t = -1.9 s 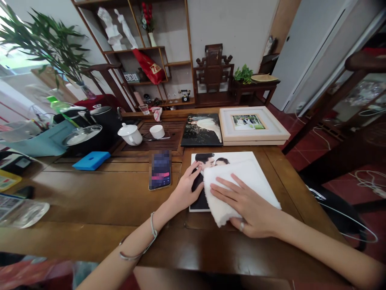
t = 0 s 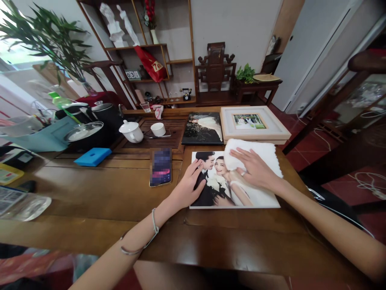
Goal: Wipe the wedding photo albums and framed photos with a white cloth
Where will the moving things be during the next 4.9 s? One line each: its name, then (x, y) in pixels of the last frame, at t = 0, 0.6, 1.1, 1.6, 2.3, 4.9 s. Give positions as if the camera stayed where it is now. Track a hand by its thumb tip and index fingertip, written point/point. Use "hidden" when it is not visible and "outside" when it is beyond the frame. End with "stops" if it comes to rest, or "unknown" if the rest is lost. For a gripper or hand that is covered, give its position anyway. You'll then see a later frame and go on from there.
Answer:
white cloth: (253, 160) (266, 189) (239, 164) (227, 175) (227, 195) hidden
left hand: (204, 180)/(207, 164) (204, 181)/(207, 163) (204, 180)/(206, 162) (198, 189)/(205, 163) (194, 169)/(191, 156) (195, 159)/(196, 166)
right hand: (237, 167)/(228, 153) (253, 209)/(235, 185) (223, 174)/(213, 159) (216, 194)/(204, 180) (225, 221)/(200, 194) unknown

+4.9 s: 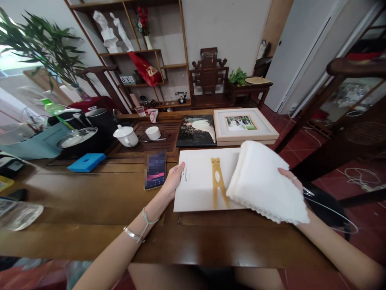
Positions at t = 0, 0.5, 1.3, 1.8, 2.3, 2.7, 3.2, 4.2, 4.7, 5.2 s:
white cloth: hidden (256, 181) (253, 180) (254, 179) (281, 163) (246, 169) (240, 159) (241, 157) (248, 177) (251, 196)
left hand: (189, 161)/(190, 168) (186, 160)/(182, 162) (200, 179)/(188, 163) (199, 179)/(188, 164) (198, 178)/(197, 165) (198, 178)/(202, 167) stops

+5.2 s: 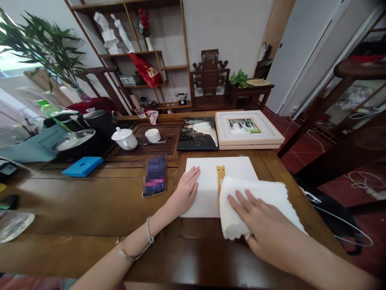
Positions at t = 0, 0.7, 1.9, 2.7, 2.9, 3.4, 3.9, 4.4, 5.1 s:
white cloth: (258, 206) (234, 196) (228, 210) (247, 177) (252, 170) (252, 175) (247, 173) (217, 165) (205, 161)
right hand: (250, 227)/(227, 196) (235, 221)/(209, 197) (213, 235)/(201, 207) (241, 187)/(229, 173) (246, 186)/(232, 174) (245, 190)/(233, 174) (242, 185)/(228, 173) (208, 175)/(205, 171) (196, 166)/(194, 165)

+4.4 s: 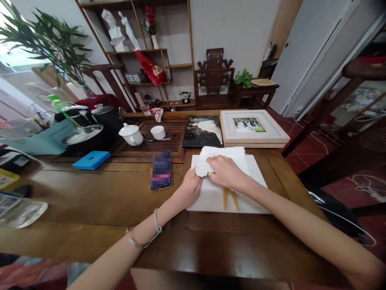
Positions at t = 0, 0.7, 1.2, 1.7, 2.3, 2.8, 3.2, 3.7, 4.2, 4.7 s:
white cloth: (222, 161) (210, 157) (228, 167) (229, 170) (234, 198) (238, 179) (237, 183) (241, 203) (245, 165) (256, 224)
right hand: (214, 171)/(210, 167) (201, 162)/(199, 161) (225, 183)/(211, 169) (217, 185)/(208, 165) (237, 225)/(210, 201) (231, 198)/(220, 178) (234, 199)/(218, 180) (231, 227)/(214, 195) (238, 178)/(226, 159) (251, 244)/(229, 219)

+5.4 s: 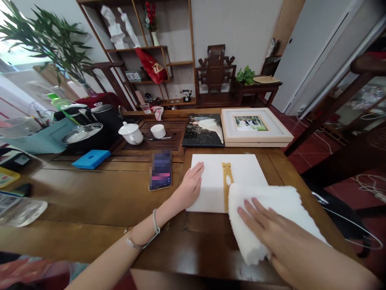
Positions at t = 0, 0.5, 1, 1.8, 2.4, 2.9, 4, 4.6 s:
white cloth: (270, 221) (258, 166) (276, 220) (274, 217) (273, 210) (254, 162) (254, 191) (237, 168)
right hand: (275, 241)/(237, 209) (252, 178)/(237, 159) (278, 245)/(241, 207) (281, 240)/(242, 206) (276, 231)/(240, 200) (247, 174)/(234, 156) (249, 211)/(225, 186) (224, 180)/(214, 165)

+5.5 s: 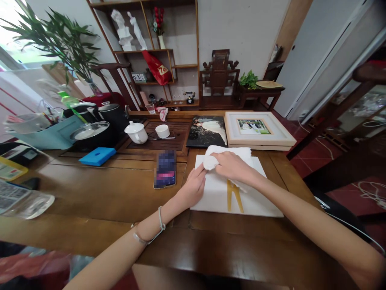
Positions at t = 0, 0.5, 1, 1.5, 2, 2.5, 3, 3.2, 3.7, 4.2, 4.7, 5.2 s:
white cloth: (229, 161) (236, 168) (238, 175) (238, 193) (248, 221) (241, 171) (247, 183) (251, 173) (251, 202) (264, 226) (260, 175) (267, 201)
right hand: (220, 166)/(212, 164) (222, 180)/(217, 168) (227, 192)/(216, 174) (231, 216)/(213, 193) (232, 237)/(217, 210) (238, 189)/(219, 171) (244, 199)/(226, 180) (243, 188)/(228, 171) (244, 213)/(228, 195) (261, 242)/(231, 213) (260, 191)/(239, 175) (256, 194)/(246, 186)

